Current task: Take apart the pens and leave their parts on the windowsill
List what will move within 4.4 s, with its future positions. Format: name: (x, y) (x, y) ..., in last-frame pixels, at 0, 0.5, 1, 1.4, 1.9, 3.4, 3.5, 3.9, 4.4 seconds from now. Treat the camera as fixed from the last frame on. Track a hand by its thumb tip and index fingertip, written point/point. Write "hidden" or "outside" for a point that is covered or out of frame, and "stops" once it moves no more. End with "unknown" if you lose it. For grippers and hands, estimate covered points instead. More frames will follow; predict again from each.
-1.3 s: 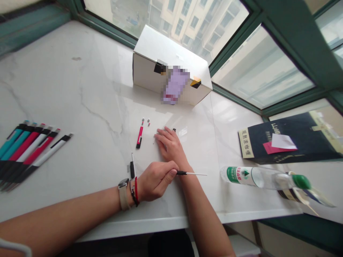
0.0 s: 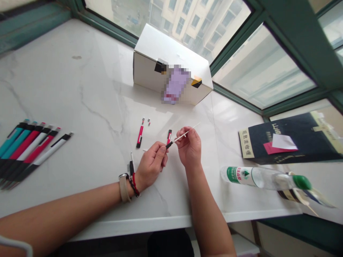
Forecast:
black pen grip section: (169, 145) (174, 148) (168, 146) (191, 130) (160, 149) (164, 136) (163, 137) (149, 115) (149, 115)
white ink refill: (180, 137) (167, 136) (162, 142) stops
left hand: (165, 147)/(168, 154) (170, 151)/(170, 154) (165, 146)/(170, 154) (160, 146)/(170, 154) (165, 147)/(167, 156) (170, 154)/(171, 169) (170, 154)/(171, 169) (173, 162)/(172, 176) (173, 164)/(171, 177)
right hand: (192, 129)/(184, 129) (172, 131)/(175, 130) (170, 138)/(168, 140) (193, 127)/(190, 134) (169, 139)/(169, 143) (168, 134)/(169, 137) (168, 134)/(168, 137) (183, 128)/(176, 135) (184, 128)/(175, 135)

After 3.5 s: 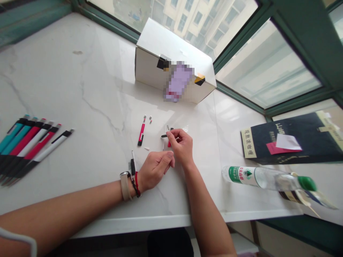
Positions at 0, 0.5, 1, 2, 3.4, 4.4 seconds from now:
black pen grip section: (165, 136) (152, 113) stops
white pen with black grip: (47, 151) (47, 151) (47, 151) (47, 151) (47, 151) (75, 145)
red pen with black grip: (38, 148) (38, 148) (38, 148) (38, 148) (38, 148) (67, 143)
left hand: (172, 153)/(173, 168) (175, 161)/(174, 175) (175, 163)/(173, 176) (171, 161)/(174, 174) (29, 181)/(41, 161) (73, 154)/(67, 148)
right hand: (170, 132)/(170, 135) (186, 127)/(178, 134) (186, 127)/(177, 134) (184, 130)/(178, 136) (182, 186)/(188, 172) (180, 188)/(190, 172)

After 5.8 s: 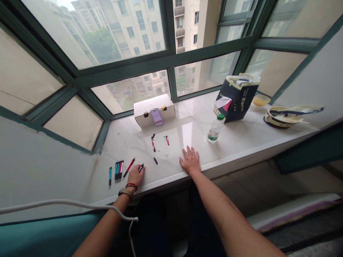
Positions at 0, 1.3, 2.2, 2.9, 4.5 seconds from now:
white pen with black grip: (141, 168) (160, 171) (158, 171) (161, 171) (162, 170)
left hand: (143, 168)/(142, 168) (161, 172)/(162, 170) stops

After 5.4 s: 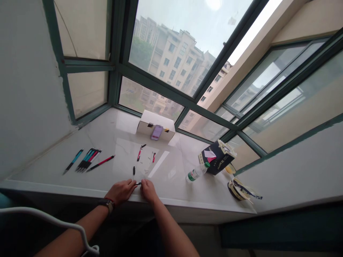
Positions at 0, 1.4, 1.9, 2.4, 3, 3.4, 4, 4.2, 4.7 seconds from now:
right hand: (142, 179)/(139, 188) (143, 179)/(141, 187) (143, 179)/(142, 187) (143, 179)/(141, 184) (144, 178)/(142, 188) (145, 179)/(144, 186) (148, 177)/(148, 182) (147, 178)/(147, 184) (141, 181)/(140, 185)

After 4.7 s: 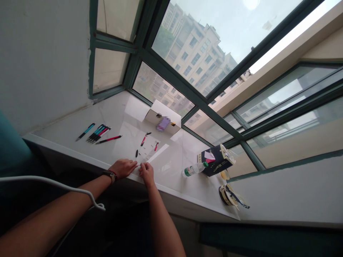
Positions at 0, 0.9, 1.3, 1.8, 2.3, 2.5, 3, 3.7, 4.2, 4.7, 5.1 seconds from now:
white pen with black grip: (138, 165) (144, 164) (145, 164) stops
right hand: (142, 163)/(141, 166) (151, 160)/(149, 164) (154, 160)/(151, 165) (144, 161)/(142, 166) (142, 162)/(141, 164) (142, 162)/(143, 164) stops

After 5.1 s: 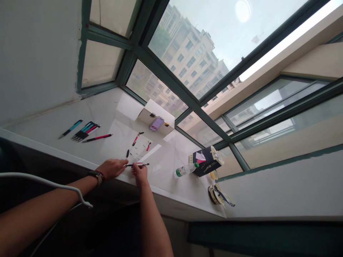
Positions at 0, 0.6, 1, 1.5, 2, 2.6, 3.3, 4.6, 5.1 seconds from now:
left hand: (126, 167)/(127, 165) (126, 167)/(124, 169) (127, 168)/(125, 167) (126, 167)/(122, 169) (125, 167)/(121, 169) (125, 168)/(126, 167) stops

